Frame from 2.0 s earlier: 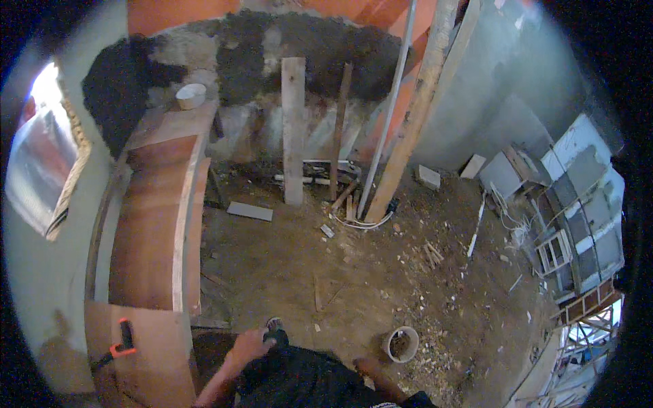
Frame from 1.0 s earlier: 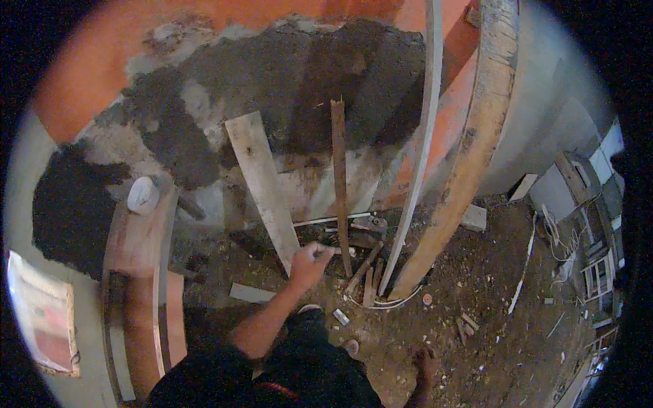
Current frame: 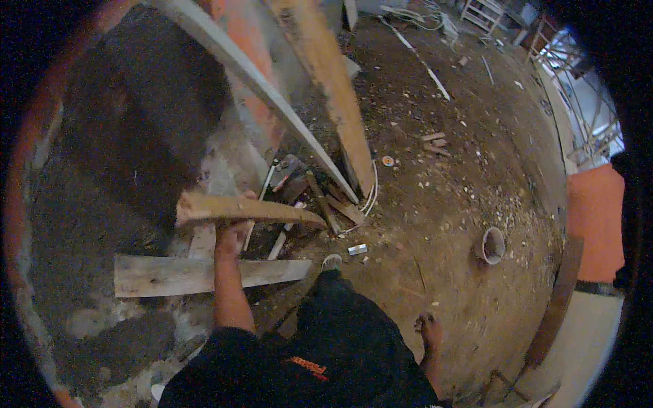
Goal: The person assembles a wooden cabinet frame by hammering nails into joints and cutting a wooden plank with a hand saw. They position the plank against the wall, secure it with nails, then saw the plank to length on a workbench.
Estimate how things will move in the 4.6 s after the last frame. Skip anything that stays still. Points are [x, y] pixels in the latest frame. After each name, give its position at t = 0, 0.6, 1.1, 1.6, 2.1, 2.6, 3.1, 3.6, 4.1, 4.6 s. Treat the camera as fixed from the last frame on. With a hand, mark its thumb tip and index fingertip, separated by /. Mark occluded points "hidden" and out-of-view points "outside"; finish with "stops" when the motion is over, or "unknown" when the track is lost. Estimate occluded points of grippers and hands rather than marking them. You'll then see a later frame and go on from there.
narrow wooden plank: [255, 210] [406, 280] [509, 308] [509, 304] [538, 303] [563, 326] [564, 332] [552, 350] [541, 394] [538, 399]
left hand: [249, 221]/[243, 203] [438, 328]/[452, 311] [548, 303]/[559, 291] [561, 304]/[565, 294] [597, 330]/[599, 323] [601, 330]/[602, 321] [606, 306]/[604, 305] [587, 293]/[585, 290] [550, 342]/[550, 338] [549, 349]/[546, 350]
right hand: [421, 317]/[420, 316] [413, 362]/[410, 363] [488, 365]/[480, 350] [473, 392]/[469, 383] [489, 368]/[490, 357] [540, 376]/[542, 366] [548, 377]/[549, 367] [553, 394]/[555, 384] unknown

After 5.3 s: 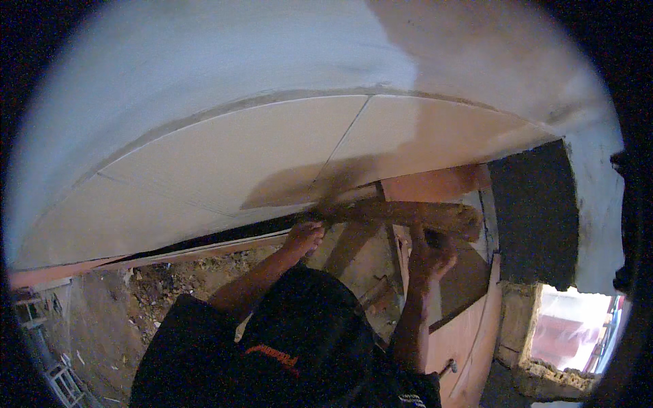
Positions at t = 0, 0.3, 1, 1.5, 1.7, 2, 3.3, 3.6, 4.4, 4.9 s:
narrow wooden plank: [398, 213] [386, 206] [389, 211] [386, 210] [384, 207] [387, 204] [383, 204] stops
left hand: [320, 231]/[322, 233] [362, 224]/[357, 209] [381, 222]/[371, 203] [375, 222]/[366, 203] [369, 217]/[362, 198] [368, 216]/[363, 199] [364, 213]/[358, 196] [372, 213]/[357, 195] stops
right hand: [408, 223]/[417, 224] [397, 223]/[412, 222] [451, 216]/[472, 194] [454, 207]/[473, 185] [450, 202]/[470, 178] [451, 198]/[470, 175] [446, 195]/[460, 174] [443, 194]/[464, 170] [447, 193]/[467, 170] [450, 192]/[465, 172]

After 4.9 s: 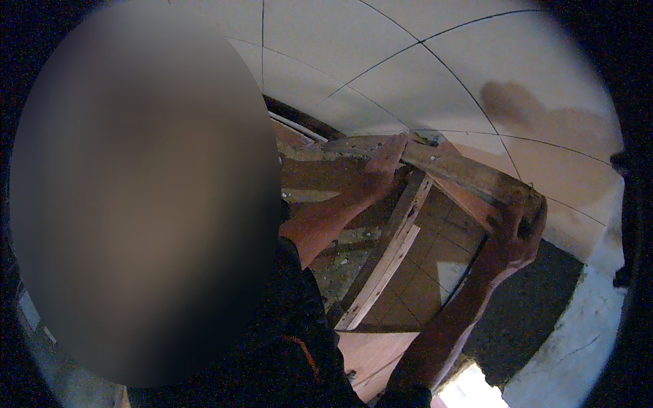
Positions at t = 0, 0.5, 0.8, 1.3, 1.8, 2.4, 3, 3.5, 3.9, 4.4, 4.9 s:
narrow wooden plank: [428, 159] [429, 167] [437, 180] [422, 182] [468, 179] [461, 185] [489, 172] [491, 171] [437, 150] stops
left hand: [400, 169]/[402, 135] [397, 165]/[401, 141] [408, 178]/[413, 142] [361, 191]/[362, 143] [462, 202]/[472, 157] [444, 199]/[470, 166] [472, 196]/[490, 166] [472, 189]/[483, 149] [402, 162]/[399, 130] [392, 153]/[401, 131] [396, 163]/[398, 136]
right hand: [518, 199]/[536, 198] [512, 207]/[524, 202] [547, 277]/[553, 288] [513, 233]/[519, 224] [514, 194]/[505, 166] [487, 188]/[495, 187] [529, 184]/[524, 164] [527, 183]/[519, 167] [540, 183]/[530, 168] stops

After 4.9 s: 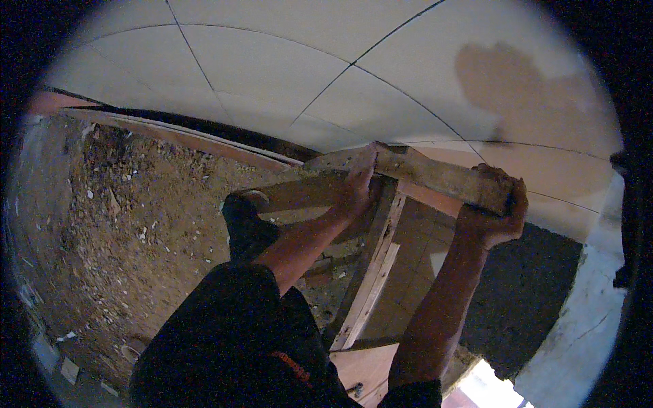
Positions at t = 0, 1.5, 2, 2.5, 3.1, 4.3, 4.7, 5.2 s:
narrow wooden plank: [410, 166] [411, 245] [455, 298] outside outside outside outside outside
left hand: [372, 181]/[371, 154] [357, 210]/[362, 193] [407, 317]/[419, 298] outside outside outside outside outside
right hand: [523, 190]/[507, 178] outside outside outside/[258, 406] outside outside outside outside

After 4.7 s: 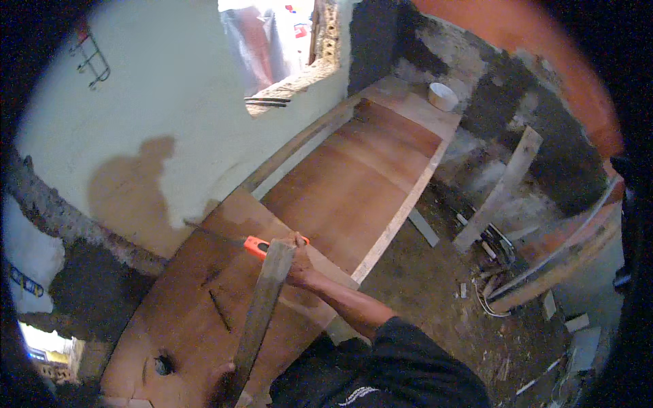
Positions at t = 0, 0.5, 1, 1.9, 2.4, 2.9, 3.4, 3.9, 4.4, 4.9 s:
narrow wooden plank: [257, 321] [348, 264] [325, 286] [309, 293] [314, 286] [317, 285] [315, 281] [314, 286] [316, 283] [316, 281]
hand saw with orange handle: [251, 245] [466, 274] [428, 278] [393, 275] [389, 276] [389, 275] [391, 275] [382, 260] [386, 266] [388, 274]
left hand: [240, 364]/[245, 368] [323, 282]/[321, 284] [360, 256]/[351, 259] [361, 258]/[352, 265] [359, 256]/[350, 262] [364, 253]/[352, 261] [352, 254]/[346, 254] [359, 254]/[351, 261] stops
right hand: [275, 263]/[276, 253] [449, 296]/[445, 293] [414, 321]/[424, 313] [395, 307]/[399, 289] [391, 310]/[393, 290] [392, 310]/[394, 289] [394, 309]/[394, 288] [391, 299]/[390, 283] [397, 311]/[396, 296] [396, 317]/[396, 297]

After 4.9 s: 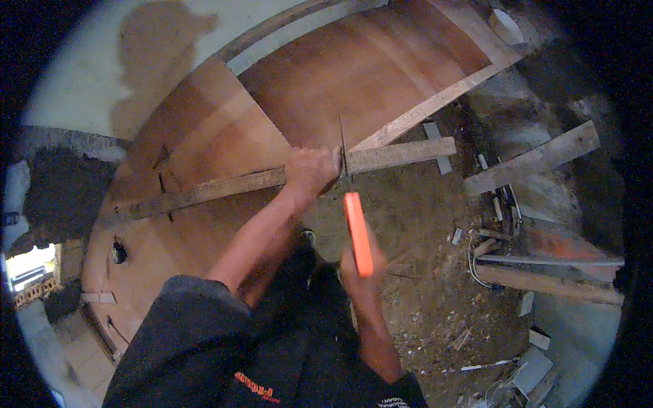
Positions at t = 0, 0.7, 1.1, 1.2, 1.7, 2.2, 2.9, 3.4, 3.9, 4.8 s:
narrow wooden plank: [273, 177] [278, 174] [276, 173] [276, 173] [275, 170] [278, 169] [278, 163] [291, 167] [301, 164] [285, 164]
hand saw with orange handle: [351, 198] [353, 193] [353, 186] [351, 197] [351, 190] [349, 171] [356, 224] [346, 216] [343, 228] [340, 174]
right hand: [352, 255]/[361, 228] [352, 257]/[360, 234] [352, 246]/[359, 230] [350, 263]/[358, 244] [350, 252]/[358, 232] [346, 229]/[354, 206] [341, 274]/[354, 258] [339, 269]/[354, 248] [334, 283]/[347, 260] [329, 232]/[340, 212]

